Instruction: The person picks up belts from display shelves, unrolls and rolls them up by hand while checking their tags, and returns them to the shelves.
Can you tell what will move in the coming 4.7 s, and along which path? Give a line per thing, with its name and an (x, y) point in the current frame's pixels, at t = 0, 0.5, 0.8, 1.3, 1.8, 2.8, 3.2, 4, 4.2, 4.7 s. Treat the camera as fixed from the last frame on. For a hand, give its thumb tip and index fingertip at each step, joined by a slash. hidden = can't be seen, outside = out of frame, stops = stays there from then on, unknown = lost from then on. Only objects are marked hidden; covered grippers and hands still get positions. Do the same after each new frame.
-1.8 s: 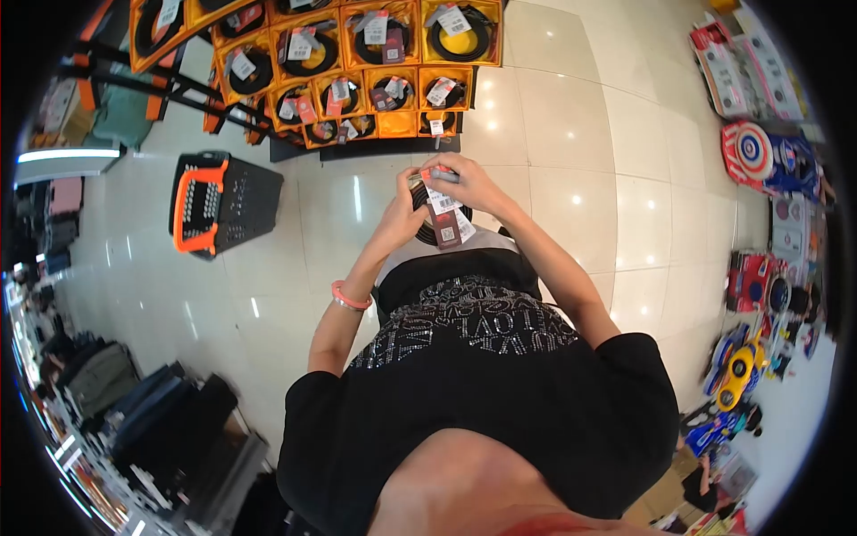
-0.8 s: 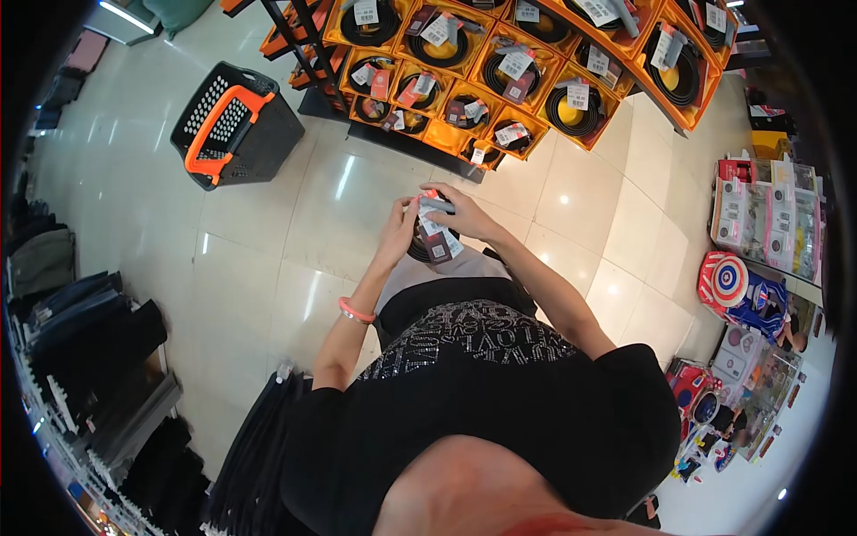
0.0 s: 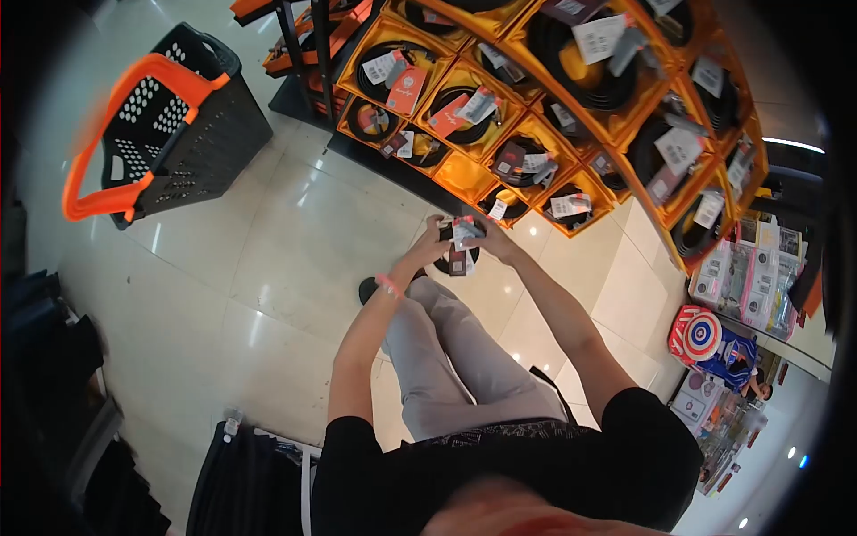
coiled black belt with grey hanger and tags: (457, 249) (472, 180) (474, 178) (473, 177) (465, 175) (465, 175) (465, 175) (465, 175) hidden hidden
black belt with dark buckle and maroon label: (420, 147) (420, 147) (420, 147) (420, 147) (417, 144) (419, 143) (419, 144) (305, 220) (55, 206) hidden
left hand: (447, 246)/(439, 216) (463, 178)/(461, 158) (466, 177)/(463, 159) (464, 178)/(464, 162) (394, 167)/(385, 146) (402, 159)/(393, 144) (407, 162)/(395, 145) (306, 232)/(272, 222) (73, 240)/(56, 205) unknown
right hand: (460, 246)/(464, 218) (472, 181)/(481, 170) (469, 177)/(483, 165) (475, 179)/(488, 172) (435, 155)/(452, 144) (433, 150)/(447, 136) (430, 147)/(443, 136) (343, 209)/(358, 188) (113, 150)/(91, 95) unknown

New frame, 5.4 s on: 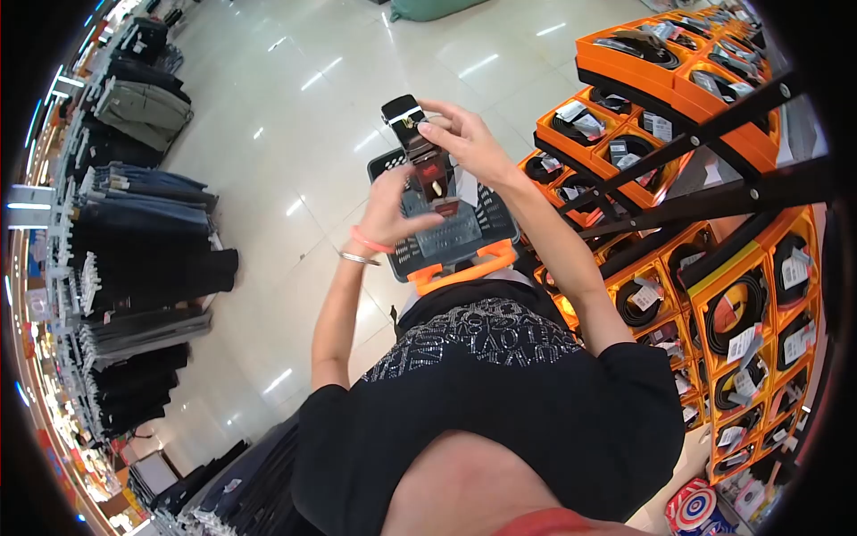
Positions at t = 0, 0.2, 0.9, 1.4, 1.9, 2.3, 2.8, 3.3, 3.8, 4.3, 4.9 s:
black belt with dark buckle and maroon label: (423, 154) (400, 157) (387, 177) (405, 203) (388, 191) (381, 209) (381, 203) (368, 184) (355, 167) (369, 165) (372, 130)
left hand: (435, 214)/(412, 154) (399, 170)/(359, 104) (299, 130)/(334, 137) (318, 176)/(331, 163) (362, 216)/(343, 154) (385, 230)/(377, 202) (355, 232)/(342, 208) (341, 183)/(346, 148) (295, 166)/(305, 134) (347, 135)/(359, 114) (316, 112)/(342, 79)
right hand: (421, 130)/(413, 105) (400, 144)/(385, 115) (415, 177)/(398, 181) (391, 192)/(376, 193) (395, 180)/(380, 181) (378, 199)/(393, 207) (417, 168)/(428, 190) (377, 165)/(392, 174) (397, 167)/(410, 180) (371, 173)/(387, 178) (412, 160)/(419, 151)

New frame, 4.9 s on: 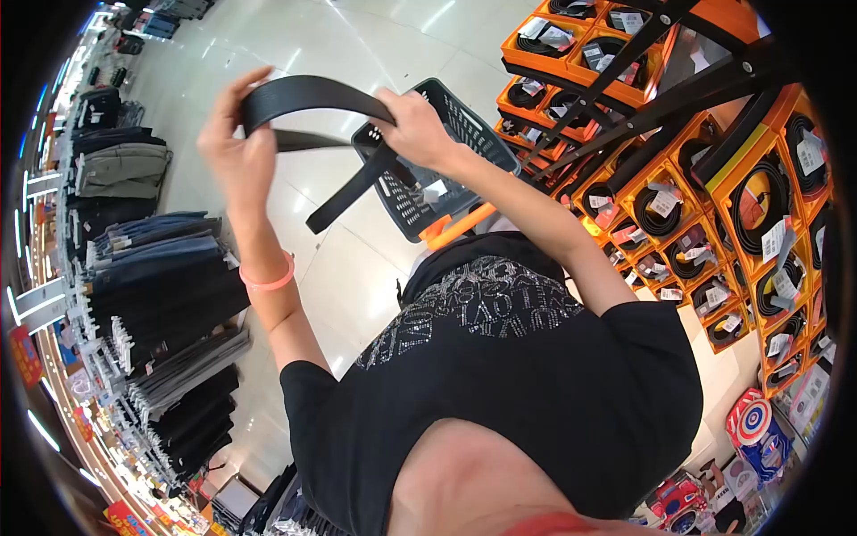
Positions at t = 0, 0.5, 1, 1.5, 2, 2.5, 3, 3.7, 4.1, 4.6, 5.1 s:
black belt with dark buckle and maroon label: (317, 105) (336, 96) (304, 75) (271, 136) (276, 164) (260, 180) (272, 160) (291, 115) (302, 114) (297, 106) (303, 106)
left hand: (253, 109)/(264, 69) (292, 100)/(296, 70) (259, 106)/(250, 87) (243, 151)/(241, 145) (249, 171)/(245, 160) (226, 202)/(227, 193) (256, 167)/(248, 157) (302, 142)/(260, 118) (304, 134)/(285, 114) (300, 130)/(276, 108) (311, 118)/(294, 106)
right hand: (373, 120)/(377, 109) (392, 114)/(392, 130) (348, 67)/(345, 70) (336, 73)/(327, 87) (282, 113)/(284, 145) (311, 114)/(332, 135) (268, 182)/(268, 140) (300, 92)/(289, 86) (314, 96)/(307, 96) (305, 98)/(299, 96) (305, 107)/(295, 120)

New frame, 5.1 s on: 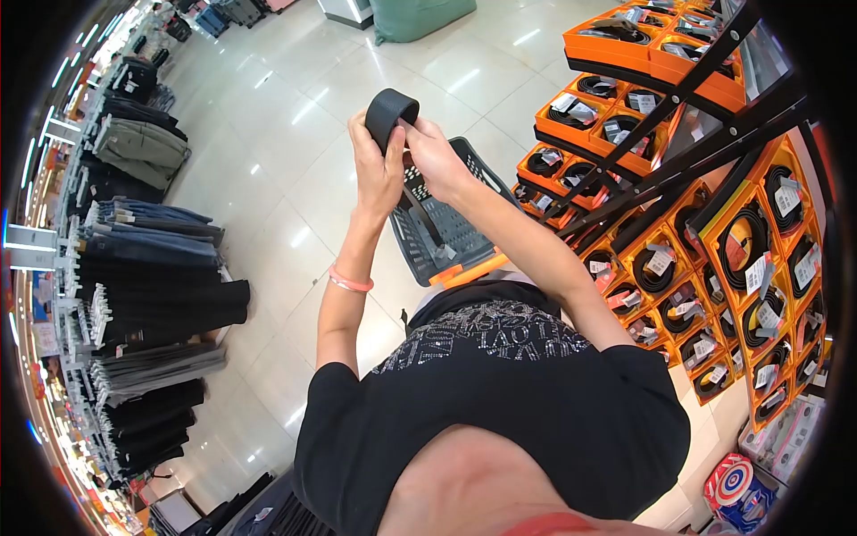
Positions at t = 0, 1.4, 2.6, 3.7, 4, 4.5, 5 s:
black belt with dark buckle and maroon label: (391, 117) (408, 126) (424, 128) (438, 147) (429, 137) (435, 155) (431, 143)
left hand: (397, 129)/(381, 114) (398, 133)/(394, 119) (413, 141)/(415, 134) (453, 159)/(428, 143) (441, 152)/(425, 138) (438, 168)/(424, 150) (426, 155)/(409, 143)
right hand: (396, 117)/(378, 127) (416, 133)/(414, 111) (441, 135)/(434, 116) (456, 144)/(449, 132) (439, 131)/(434, 122) (451, 153)/(442, 137) (442, 140)/(441, 124)

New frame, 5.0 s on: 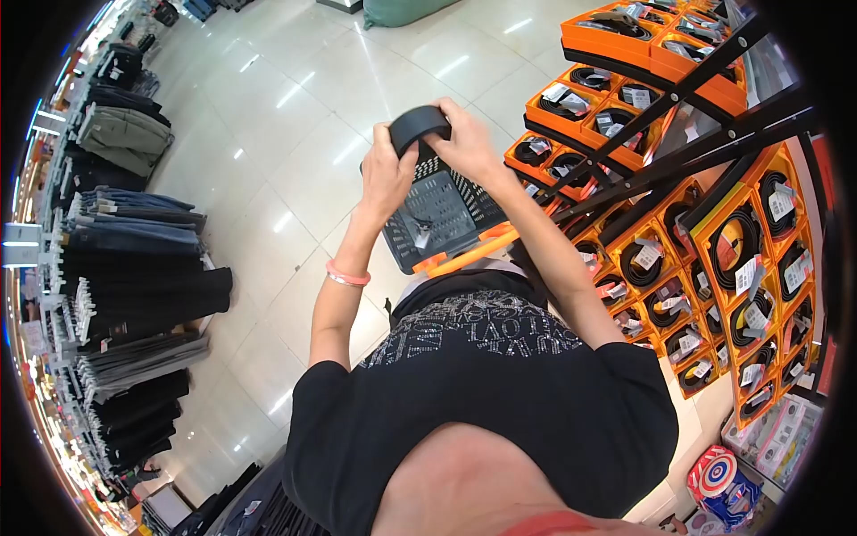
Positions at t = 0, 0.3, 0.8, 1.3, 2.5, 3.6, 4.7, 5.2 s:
black belt with dark buckle and maroon label: (419, 130) (423, 130) (433, 130) (431, 134) (432, 137) (425, 141) (429, 141) (433, 153)
left hand: (414, 142)/(396, 129) (422, 141)/(403, 125) (433, 145)/(409, 128) (432, 147)/(417, 135) (433, 150)/(415, 129) (424, 157)/(407, 139) (421, 150)/(414, 139) (410, 168)/(414, 161)
right hand: (430, 127)/(430, 111) (439, 132)/(439, 118) (436, 130)/(435, 126) (436, 132)/(433, 123) (451, 133)/(449, 115) (432, 141)/(428, 129) (446, 141)/(446, 122) (434, 152)/(430, 149)

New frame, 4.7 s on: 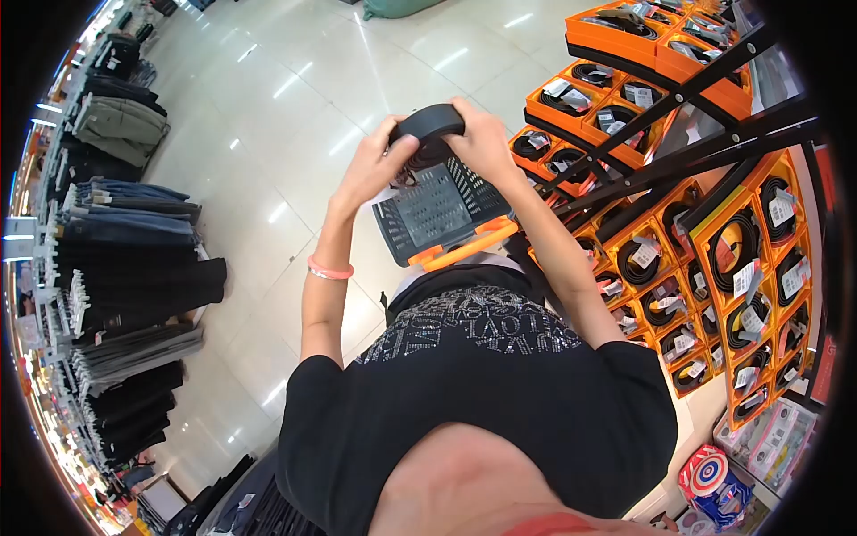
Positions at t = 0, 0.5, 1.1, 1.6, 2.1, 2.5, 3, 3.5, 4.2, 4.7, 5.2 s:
black belt with dark buckle and maroon label: (428, 133) (432, 145) (422, 162) (437, 146) (441, 144) (443, 147) (436, 158) (427, 174) (426, 148) (434, 143) (433, 136)
left hand: (420, 142)/(414, 130) (409, 160)/(413, 153) (431, 171)/(429, 164) (379, 143)/(394, 136) (409, 165)/(414, 174) (421, 184)/(421, 156) (414, 170)/(426, 152) (410, 130)/(418, 129) (468, 214)/(472, 200) (424, 163)/(424, 154) (392, 188)/(382, 174)
right hand: (446, 133)/(447, 114) (433, 144)/(429, 141) (443, 150)/(427, 122) (467, 131)/(456, 109) (466, 129)/(458, 107) (465, 134)/(449, 109) (460, 145)/(444, 122) (451, 164)/(437, 147) (442, 137)/(445, 122) (451, 132)/(447, 117) (464, 129)/(454, 108)

